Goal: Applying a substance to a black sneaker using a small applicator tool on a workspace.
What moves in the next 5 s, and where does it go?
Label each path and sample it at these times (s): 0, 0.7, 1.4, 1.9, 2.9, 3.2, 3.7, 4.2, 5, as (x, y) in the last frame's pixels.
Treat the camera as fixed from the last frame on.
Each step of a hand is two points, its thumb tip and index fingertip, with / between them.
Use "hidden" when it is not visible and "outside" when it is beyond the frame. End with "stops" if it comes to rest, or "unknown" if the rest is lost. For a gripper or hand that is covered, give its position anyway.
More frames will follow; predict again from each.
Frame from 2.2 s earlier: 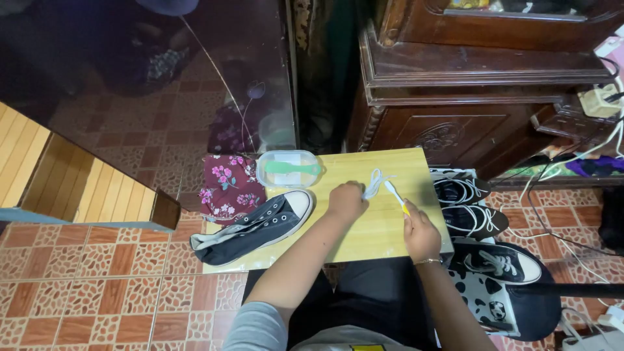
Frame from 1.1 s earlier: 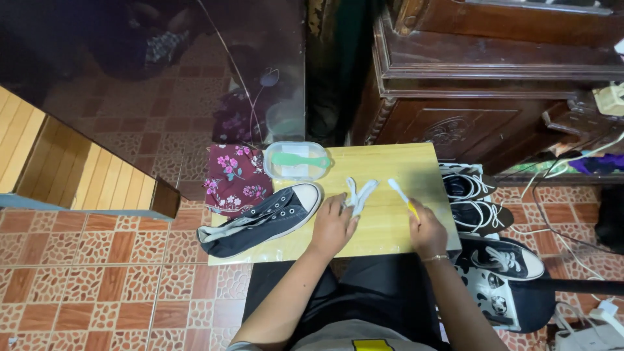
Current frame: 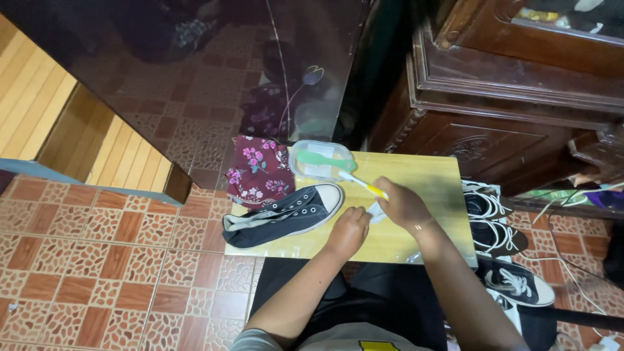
white and yellow toothbrush: (371, 189) (402, 200) (405, 217) (403, 218) (401, 224) (402, 224) (415, 228) (405, 241) (356, 174)
bundled white shoelace: (375, 212) (379, 205) (382, 209) (385, 209) (386, 207) (388, 205) (386, 206) (385, 205) (376, 211)
right hand: (380, 201)/(376, 187) (408, 209)/(407, 199) (409, 226)/(405, 213) (408, 227)/(405, 216) (407, 234)/(403, 220) (406, 234)/(402, 220) (416, 237)/(414, 223) (409, 250)/(402, 237) (372, 182)/(359, 172)

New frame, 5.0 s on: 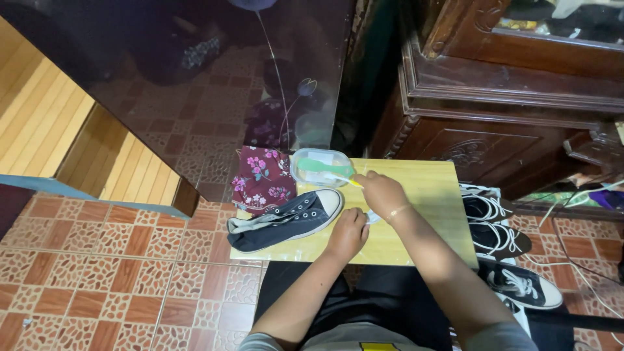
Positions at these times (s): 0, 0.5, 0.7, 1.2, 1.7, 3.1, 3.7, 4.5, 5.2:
white and yellow toothbrush: (353, 181) (382, 195) (397, 229) (384, 230) (402, 220) (404, 224) (395, 229) (415, 228) (398, 237)
bundled white shoelace: (372, 216) (375, 210) (377, 213) (378, 210) (379, 211) (380, 213) (380, 212) (380, 213) (385, 213)
right hand: (368, 189)/(355, 179) (391, 207)/(386, 195) (400, 241)/(398, 222) (393, 245)/(382, 228) (406, 231)/(398, 213) (409, 234)/(402, 216) (400, 238)/(392, 224) (419, 238)/(413, 219) (403, 249)/(395, 228)

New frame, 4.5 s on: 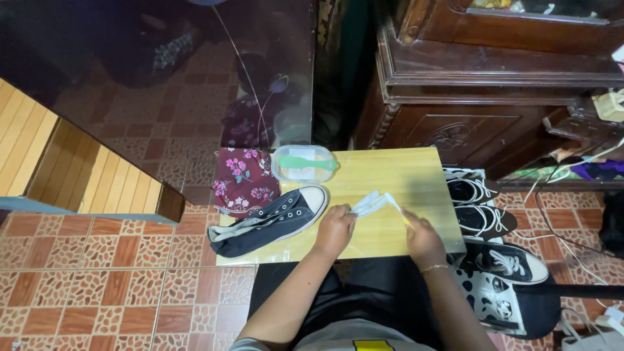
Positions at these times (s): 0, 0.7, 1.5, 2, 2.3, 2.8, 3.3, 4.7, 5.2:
white and yellow toothbrush: (405, 217) (388, 228) (381, 223) (395, 217) (398, 217) (385, 224) (381, 227) (381, 225) (403, 221)
right hand: (408, 227)/(401, 209) (393, 240)/(384, 219) (387, 235)/(379, 219) (399, 229)/(392, 209) (403, 230)/(397, 210) (392, 235)/(382, 221) (386, 238)/(379, 223) (385, 232)/(377, 220) (402, 226)/(395, 209)

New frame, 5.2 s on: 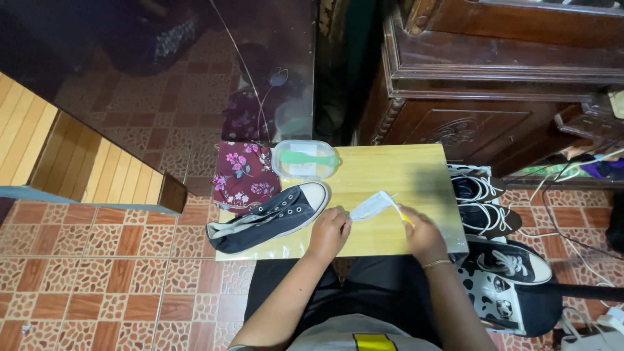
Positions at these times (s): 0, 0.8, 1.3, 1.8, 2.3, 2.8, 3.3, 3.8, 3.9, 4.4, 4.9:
white and yellow toothbrush: (405, 218) (390, 220) (372, 224) (388, 214) (391, 210) (383, 213) (380, 212) (374, 211) (376, 212) (392, 207) (391, 212)
bundled white shoelace: (370, 207) (361, 198) (362, 198) (364, 201) (365, 200) (364, 201) (364, 199) (363, 196) (365, 195) (366, 198) (366, 203)
left hand: (352, 221)/(346, 222) (346, 215)/(348, 208) (349, 217)/(348, 214) (350, 218)/(349, 213) (351, 220)/(353, 213) (352, 216)/(351, 211) (362, 235)/(353, 213) (371, 258)/(352, 212) (369, 259)/(354, 211) (366, 255)/(352, 209) (355, 214)/(350, 216)
right hand: (403, 224)/(397, 206) (391, 227)/(383, 210) (374, 231)/(367, 217) (394, 224)/(387, 208) (394, 220)/(389, 202) (388, 222)/(382, 206) (387, 220)/(383, 208) (365, 210)/(373, 214) (363, 208)/(372, 214) (376, 202)/(390, 205) (375, 206)/(388, 211)

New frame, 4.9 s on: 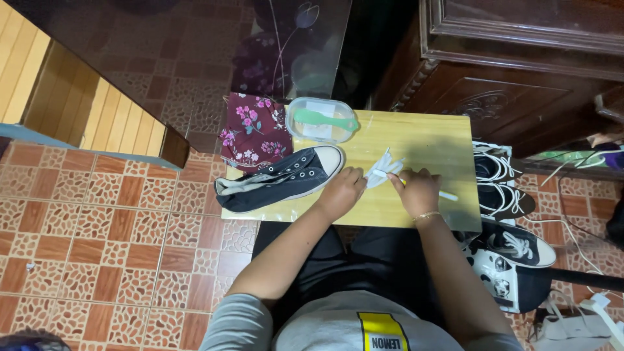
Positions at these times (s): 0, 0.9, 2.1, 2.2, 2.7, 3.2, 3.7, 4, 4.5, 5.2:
white and yellow toothbrush: (405, 182) (399, 187) (420, 179) (422, 178) (408, 195) (426, 190) (378, 241) (379, 158) (371, 131) (409, 180)
left hand: (369, 181)/(363, 182) (369, 183)/(362, 185) (369, 186)/(361, 186) (369, 186)/(362, 186) (369, 194)/(363, 184) (358, 180)/(360, 175) (360, 186)/(361, 176) stops
right hand: (389, 175)/(402, 181) (381, 183)/(393, 190) (408, 170)/(412, 178) (410, 168)/(414, 181) (391, 188)/(403, 195) (414, 196)/(420, 185) (368, 257)/(364, 257) (387, 176)/(386, 160) (385, 143)/(376, 129) (418, 192)/(410, 174)

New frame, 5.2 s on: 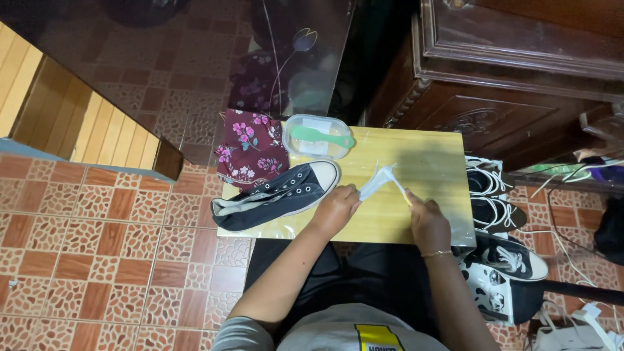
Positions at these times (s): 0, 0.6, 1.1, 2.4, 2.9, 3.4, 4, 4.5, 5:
white and yellow toothbrush: (406, 195) (390, 202) (410, 198) (416, 200) (394, 203) (389, 202) (406, 197) (385, 205) (406, 191)
right hand: (414, 207)/(406, 190) (402, 217)/(389, 200) (417, 210)/(410, 191) (423, 216)/(417, 195) (403, 216)/(392, 199) (398, 214)/(390, 197) (412, 208)/(404, 190) (395, 219)/(386, 202) (414, 203)/(405, 185)

